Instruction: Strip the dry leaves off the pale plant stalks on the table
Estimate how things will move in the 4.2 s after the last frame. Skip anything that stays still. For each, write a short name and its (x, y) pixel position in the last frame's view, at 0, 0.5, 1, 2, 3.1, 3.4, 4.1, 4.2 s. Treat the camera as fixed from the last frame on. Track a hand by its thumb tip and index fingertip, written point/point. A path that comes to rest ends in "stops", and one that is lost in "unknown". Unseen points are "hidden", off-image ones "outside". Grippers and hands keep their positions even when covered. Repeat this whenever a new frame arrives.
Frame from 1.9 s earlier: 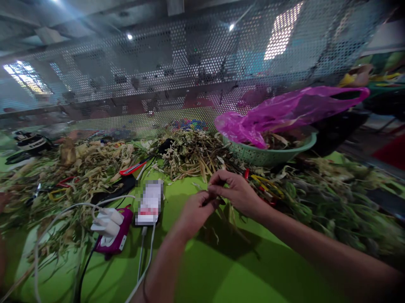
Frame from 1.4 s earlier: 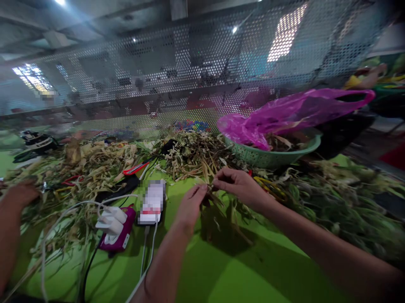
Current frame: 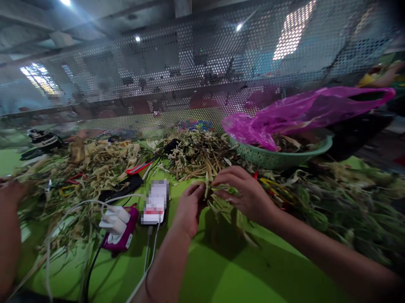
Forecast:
left hand: (209, 185)/(207, 186) (211, 190)/(208, 187) (215, 192)/(211, 186) (214, 188)/(211, 186) (217, 189)/(214, 186) (215, 190)/(214, 189) (219, 191)/(216, 188) (221, 192)/(217, 190)
right hand: (217, 189)/(213, 185) (216, 196)/(208, 193) (218, 189)/(216, 190) (217, 187)/(221, 189) (224, 189)/(219, 189) (221, 188)/(219, 188) (217, 185)/(218, 188) (219, 183)/(221, 187)

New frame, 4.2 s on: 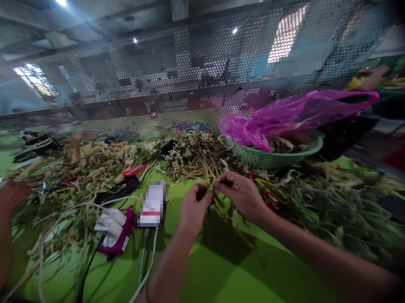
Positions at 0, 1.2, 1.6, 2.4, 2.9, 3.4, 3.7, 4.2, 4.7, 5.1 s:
pale plant stalk with dry leaves: (215, 197) (222, 191) (224, 188) (219, 199) (220, 198) (210, 191) (209, 193) (208, 192) (207, 189) (202, 194)
left hand: (216, 192)/(212, 190) (220, 198)/(220, 206) (213, 192)/(217, 195) (216, 195)/(215, 190) (216, 198)/(216, 196) (208, 187)/(208, 183) (208, 186)/(205, 185) (205, 188)/(204, 182) (207, 195)/(200, 177) (211, 190)/(203, 189)
right hand: (215, 184)/(217, 188) (218, 180)/(221, 182) (223, 172)/(226, 174) (214, 185)/(218, 187) (214, 185)/(218, 189) (213, 185)/(212, 187) (213, 189)/(215, 190) (218, 190)/(214, 189) (215, 187)/(216, 184) (214, 192)/(213, 191)

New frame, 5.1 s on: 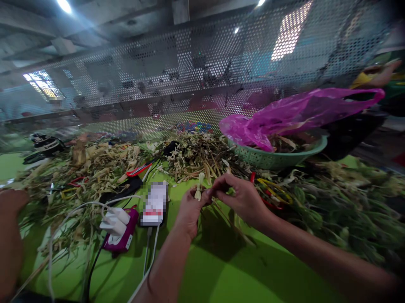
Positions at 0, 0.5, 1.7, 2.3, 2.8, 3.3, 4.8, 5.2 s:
pale plant stalk with dry leaves: (204, 194) (209, 189) (213, 193) (212, 193) (210, 194) stops
right hand: (215, 192)/(214, 191) (216, 184)/(218, 180) (216, 184)/(220, 187) (218, 181)/(219, 179) (217, 191)/(210, 192) (215, 196)/(209, 197) (216, 191)/(208, 188) (212, 188)/(212, 188)

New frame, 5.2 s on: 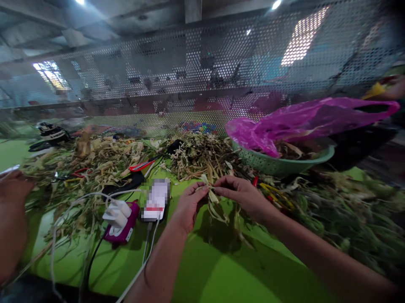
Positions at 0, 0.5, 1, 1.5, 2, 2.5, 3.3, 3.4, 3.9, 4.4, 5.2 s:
pale plant stalk with dry leaves: (213, 198) (212, 199) (214, 195) (210, 198) (216, 193) (216, 191) (242, 214) (245, 218) (246, 217) (245, 216) (235, 222)
left hand: (210, 187)/(208, 186) (211, 189)/(209, 188) (215, 191)/(210, 189) (206, 186)/(203, 184) (217, 192)/(215, 188) (218, 192)/(215, 189) (245, 226)/(238, 215) (245, 227)/(238, 216) (235, 223)/(235, 218) (217, 210)/(214, 213) (239, 232)/(229, 218)
right hand: (215, 188)/(215, 189) (217, 187)/(219, 190) (216, 189)/(217, 191) (217, 195)/(210, 188) (223, 184)/(221, 184) (220, 182)/(218, 181) (248, 206)/(248, 206) (250, 205)/(249, 206) (261, 202)/(261, 203) (272, 197)/(271, 196) (235, 217)/(235, 215)

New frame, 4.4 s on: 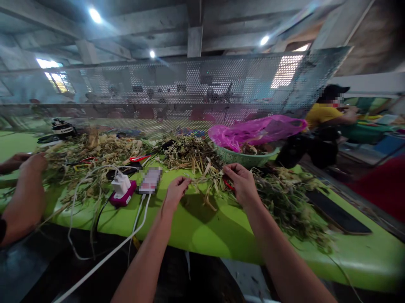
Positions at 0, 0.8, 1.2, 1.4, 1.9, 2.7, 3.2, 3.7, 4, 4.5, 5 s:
pale plant stalk with dry leaves: (209, 182) (202, 185) (202, 189) (202, 188) (203, 187) (201, 186) (201, 185) (200, 185) (200, 185) (194, 174) (193, 173)
left hand: (192, 178)/(191, 183) (203, 189)/(200, 185) (204, 190)/(203, 187) (204, 188)/(201, 186) (203, 188)/(200, 186) (199, 185)/(198, 183) (199, 185)/(197, 183) (199, 185)/(196, 184) (196, 184)/(196, 184) (194, 170)/(195, 171) (201, 167)/(200, 166)
right hand: (224, 167)/(226, 170) (202, 181)/(203, 181) (201, 182)/(202, 182) (203, 178)/(202, 177) (202, 181)/(203, 182) (203, 181)/(201, 178) (203, 181)/(205, 182) (202, 181)/(203, 183) (203, 179)/(203, 175) (184, 186)/(183, 178) (190, 178)/(190, 174)

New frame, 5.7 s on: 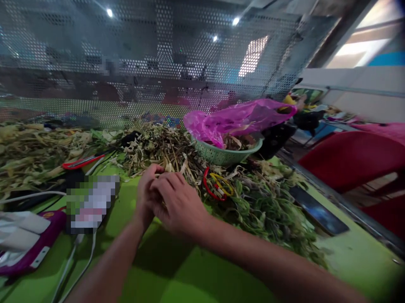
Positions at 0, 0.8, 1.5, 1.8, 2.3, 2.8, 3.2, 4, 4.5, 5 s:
pale plant stalk with dry leaves: (161, 187) (151, 174) (180, 210) (182, 216) (181, 213) (184, 213) (185, 213) stops
bunch of dry stalks and leaves: (173, 160) (173, 160) (173, 160) (173, 160) (164, 163) (166, 163) (171, 165) (183, 165) (181, 164) (184, 168)
left hand: (166, 177)/(165, 175) (154, 165)/(153, 167) (178, 206)/(178, 208) (181, 214)/(180, 212) (180, 213)/(178, 211) (182, 216)/(181, 212) (184, 217)/(182, 212) (183, 218)/(181, 215) stops
right hand: (148, 207)/(149, 199) (157, 202)/(153, 200) (183, 170)/(181, 172) (175, 177)/(176, 175) (167, 170)/(161, 167) (163, 155)/(160, 154) (159, 151)/(153, 147) (176, 155)/(175, 154) (175, 150)/(164, 148) (171, 158)/(166, 159)

